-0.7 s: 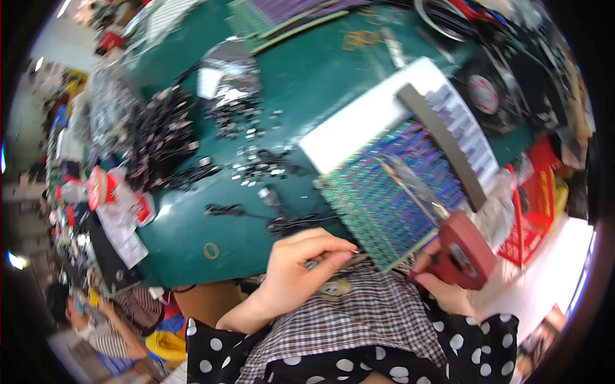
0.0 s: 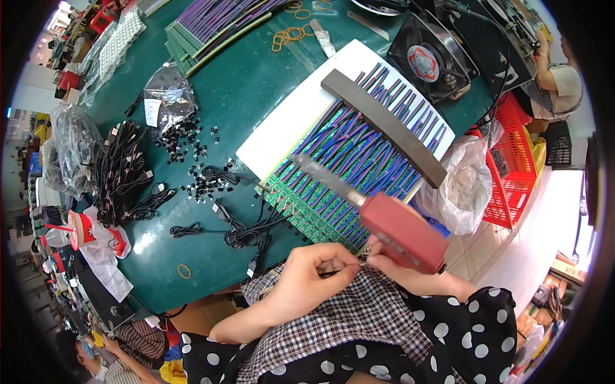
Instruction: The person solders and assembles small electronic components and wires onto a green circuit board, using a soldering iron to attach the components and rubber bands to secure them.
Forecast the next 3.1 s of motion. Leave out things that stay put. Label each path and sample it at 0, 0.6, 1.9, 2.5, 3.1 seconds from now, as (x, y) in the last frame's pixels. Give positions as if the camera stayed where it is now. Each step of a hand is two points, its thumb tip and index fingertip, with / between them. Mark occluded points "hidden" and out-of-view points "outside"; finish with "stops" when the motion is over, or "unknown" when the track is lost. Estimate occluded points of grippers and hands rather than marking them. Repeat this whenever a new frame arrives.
red soldering iron: (392, 225) (392, 220) (420, 250) stops
black USB cable: (250, 236) (250, 236) (235, 235) stops
left hand: (353, 269)/(354, 266) (354, 265)/(353, 260) (299, 222)/(293, 221) (298, 219)/(295, 219) (303, 226)/(301, 221)
right hand: (371, 260)/(378, 213) (362, 261)/(376, 200) (400, 282)/(398, 250) (405, 282)/(401, 252) (406, 285)/(401, 251)

